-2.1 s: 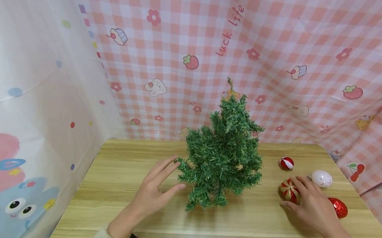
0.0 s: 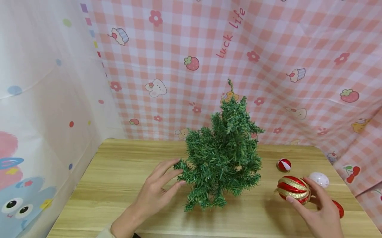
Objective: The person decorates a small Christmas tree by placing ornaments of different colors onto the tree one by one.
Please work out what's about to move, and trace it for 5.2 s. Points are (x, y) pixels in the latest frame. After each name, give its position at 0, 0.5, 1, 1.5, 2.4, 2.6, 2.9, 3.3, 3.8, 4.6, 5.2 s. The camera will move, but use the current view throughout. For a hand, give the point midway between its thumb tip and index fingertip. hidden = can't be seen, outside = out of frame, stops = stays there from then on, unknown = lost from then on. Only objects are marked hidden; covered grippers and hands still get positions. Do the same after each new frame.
red and gold striped ball ornament: (294, 190) (296, 194) (295, 198) (287, 200) (264, 199) (263, 199) (260, 198) (259, 199) (250, 209) (226, 232) (231, 231)
right hand: (289, 184) (293, 187) (295, 191) (293, 191) (272, 191) (271, 191) (269, 190) (264, 187) (254, 189) (244, 199) (231, 204)

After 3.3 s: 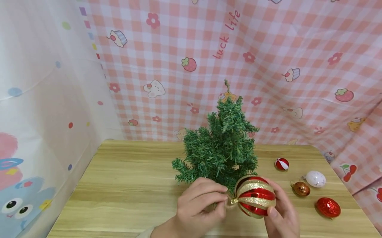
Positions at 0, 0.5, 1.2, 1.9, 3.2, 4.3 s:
red and gold striped ball ornament: (255, 196) (246, 207) (223, 229) (227, 228) (224, 206) (220, 195)
left hand: (223, 195) (228, 193) (232, 194) (230, 195) (218, 174) (215, 158)
right hand: (261, 186) (251, 187) (241, 197) (228, 202) (229, 179) (224, 166)

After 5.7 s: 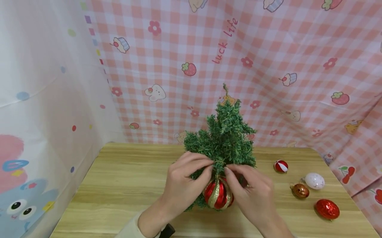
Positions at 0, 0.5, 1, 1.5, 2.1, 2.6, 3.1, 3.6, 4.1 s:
left hand: (212, 163) (200, 165) (197, 169) (204, 165) (204, 164) (201, 163) (196, 160) (191, 158) (187, 156)
right hand: (223, 167) (242, 170) (260, 174) (274, 178) (300, 184) (312, 187) (314, 189) (315, 194) (315, 200)

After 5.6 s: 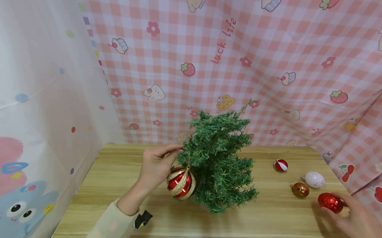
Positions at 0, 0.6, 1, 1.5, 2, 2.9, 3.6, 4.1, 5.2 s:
red textured ball ornament: (330, 203) (329, 198) (325, 194) (315, 192) (305, 188) (284, 190) (267, 197) (265, 201) (239, 214)
left hand: (182, 148) (181, 149) (179, 150) (174, 153) (174, 158) (213, 202) (237, 208) (232, 205) (230, 202)
right hand: (320, 197) (318, 193) (318, 189) (310, 185) (299, 181) (283, 183) (269, 189) (265, 192) (237, 203)

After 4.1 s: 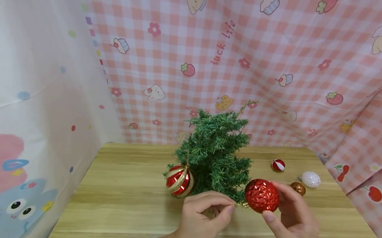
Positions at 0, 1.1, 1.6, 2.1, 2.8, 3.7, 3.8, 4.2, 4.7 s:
red textured ball ornament: (262, 196) (237, 210) (233, 213) (229, 217) (221, 222) (215, 217) (214, 215) (214, 211) (212, 209)
left hand: (230, 202) (228, 199) (228, 199) (229, 199) (226, 198) (217, 193) (216, 191) (213, 183) (212, 178)
right hand: (262, 189) (235, 201) (231, 205) (229, 206) (223, 202) (218, 197) (219, 195) (220, 187) (219, 182)

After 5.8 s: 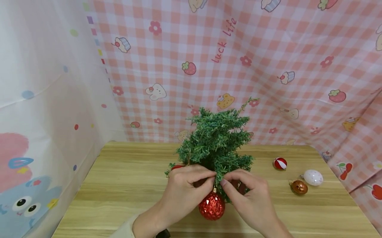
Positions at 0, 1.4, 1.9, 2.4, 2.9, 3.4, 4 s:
left hand: (214, 174) (201, 159) (200, 156) (194, 154) (189, 152) (185, 147) (183, 143)
right hand: (220, 178) (252, 178) (271, 179) (287, 175) (289, 174) (290, 181) (290, 183)

